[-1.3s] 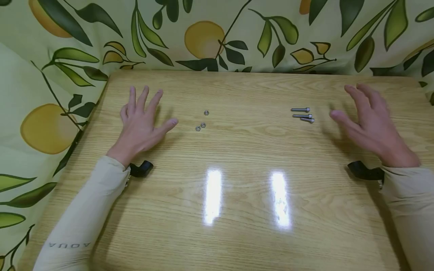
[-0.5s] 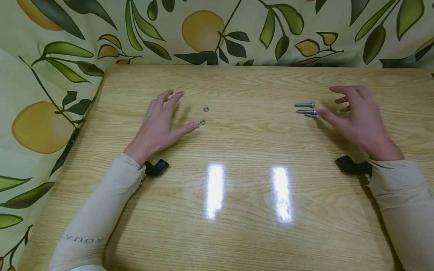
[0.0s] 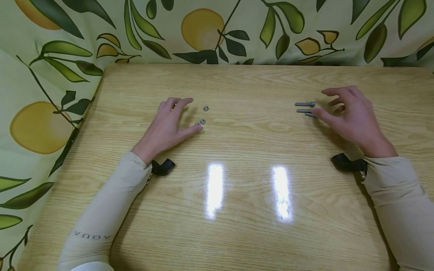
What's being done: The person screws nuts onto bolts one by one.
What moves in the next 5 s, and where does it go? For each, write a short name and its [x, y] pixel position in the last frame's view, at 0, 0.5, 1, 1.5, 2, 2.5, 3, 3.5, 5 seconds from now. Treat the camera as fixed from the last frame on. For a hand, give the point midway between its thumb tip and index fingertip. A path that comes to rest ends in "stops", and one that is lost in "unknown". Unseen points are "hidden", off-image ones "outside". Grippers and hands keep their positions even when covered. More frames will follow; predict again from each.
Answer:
small steel hex nut: [198, 125] [198, 125] [198, 125] [198, 125] [198, 124] [198, 124] [198, 126] [199, 127] [220, 125]
steel socket-head bolt: [309, 114] [309, 114] [309, 114] [309, 114] [312, 116] [312, 116] [313, 116] [313, 117] [299, 117]
left hand: [198, 112] [202, 116] [206, 120] [203, 124] [201, 126] [202, 127] [201, 128] [200, 129] [222, 127]
right hand: [323, 102] [318, 112] [319, 114] [319, 116] [319, 117] [319, 118] [320, 118] [320, 119] [307, 114]

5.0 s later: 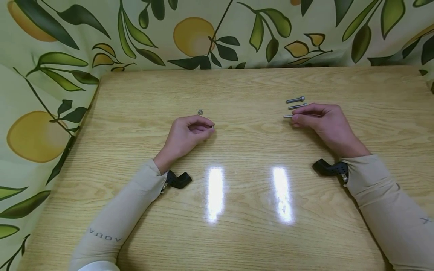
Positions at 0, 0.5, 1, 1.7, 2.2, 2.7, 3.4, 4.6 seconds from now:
small steel hex nut: [213, 127] [223, 128] [228, 127] [235, 125] [241, 123] [245, 121] [246, 124] [247, 125]
steel socket-head bolt: [290, 117] [283, 117] [277, 120] [263, 118] [258, 118] [254, 121] [253, 124] [254, 125]
left hand: [215, 129] [225, 128] [232, 127] [238, 126] [243, 123] [248, 120] [249, 123] [250, 125]
right hand: [297, 115] [291, 117] [285, 119] [271, 116] [266, 115] [262, 119] [261, 122] [263, 123]

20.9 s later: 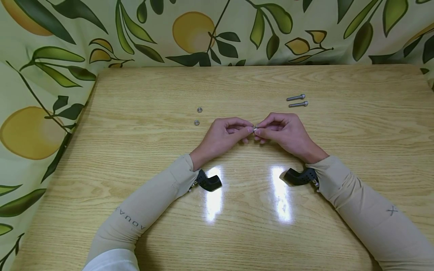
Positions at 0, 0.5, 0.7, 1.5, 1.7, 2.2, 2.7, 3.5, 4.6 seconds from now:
steel socket-head bolt: [254, 129] [253, 129] [254, 129] [251, 127] [250, 126] [247, 130] [247, 135] stops
left hand: [256, 129] [256, 130] [255, 130] [247, 126] [247, 126] [246, 133] [245, 135] [235, 128] [204, 118]
right hand: [260, 130] [260, 130] [259, 130] [259, 126] [258, 126] [254, 129] [254, 134] [260, 126] [306, 96]

